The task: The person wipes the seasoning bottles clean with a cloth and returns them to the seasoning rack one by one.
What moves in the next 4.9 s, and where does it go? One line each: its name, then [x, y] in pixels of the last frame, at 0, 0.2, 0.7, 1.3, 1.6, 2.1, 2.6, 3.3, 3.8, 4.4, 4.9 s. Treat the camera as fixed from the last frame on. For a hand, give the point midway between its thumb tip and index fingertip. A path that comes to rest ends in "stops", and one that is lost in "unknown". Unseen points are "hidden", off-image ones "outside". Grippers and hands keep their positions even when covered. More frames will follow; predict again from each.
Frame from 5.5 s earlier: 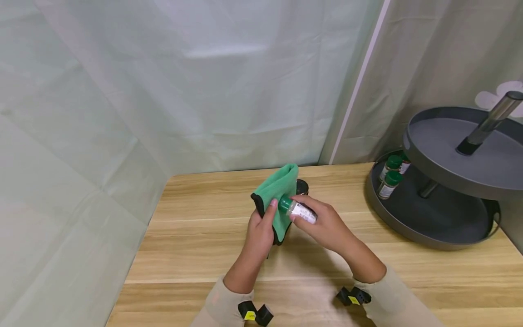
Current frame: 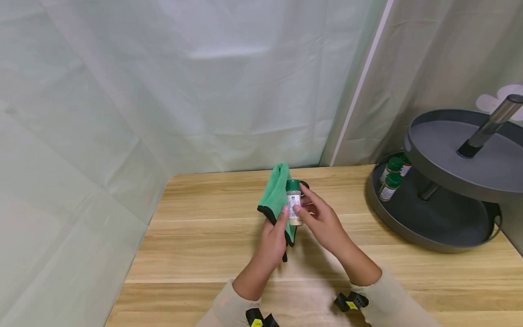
left hand: [279, 203] [275, 200] [274, 199] [280, 203] [273, 200] [275, 201] [281, 203] [270, 196] [282, 203] [275, 199] [272, 198]

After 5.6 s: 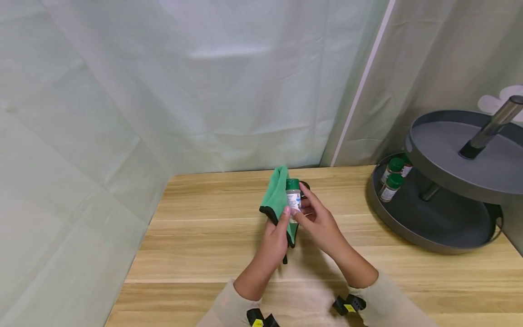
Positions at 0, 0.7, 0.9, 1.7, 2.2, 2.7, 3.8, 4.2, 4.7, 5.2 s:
green cloth with black trim: [276, 197] [269, 193] [274, 194] [267, 193] [272, 194] [277, 197] [280, 204] [279, 203] [282, 205] [285, 209]
green-capped seasoning bottle with white label: [293, 200] [287, 203] [291, 201] [285, 206] [290, 203] [294, 199] [301, 204] [304, 203] [310, 197] [306, 203]
left hand: [280, 202] [273, 198] [277, 201] [272, 198] [275, 199] [282, 203] [266, 197] [264, 196] [266, 198] [269, 199]

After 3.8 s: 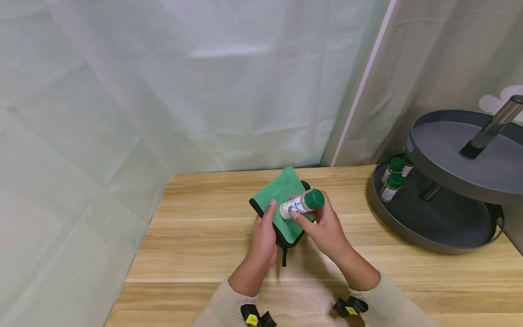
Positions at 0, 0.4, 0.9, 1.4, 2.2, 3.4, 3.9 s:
green-capped seasoning bottle with white label: [302, 203] [305, 203] [310, 197] [306, 203] [310, 201] [307, 202] [324, 190]
right hand: [289, 203] [291, 203] [296, 197] [293, 203] [295, 200] [292, 199] [311, 186]

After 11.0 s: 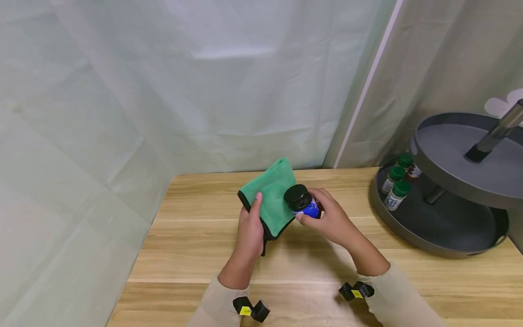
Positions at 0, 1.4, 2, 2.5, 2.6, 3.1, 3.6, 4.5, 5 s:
green cloth with black trim: [269, 194] [288, 192] [281, 195] stops
black-lidded jar with blue label: [302, 203] [302, 215] [308, 202] [304, 205] [302, 207] [299, 219] [301, 214] [303, 207] [297, 218]
left hand: [252, 190] [281, 204] [275, 201] stops
right hand: [290, 204] [285, 217] [293, 203] [288, 205] [286, 208] [280, 222] [285, 215] [287, 207] [280, 221]

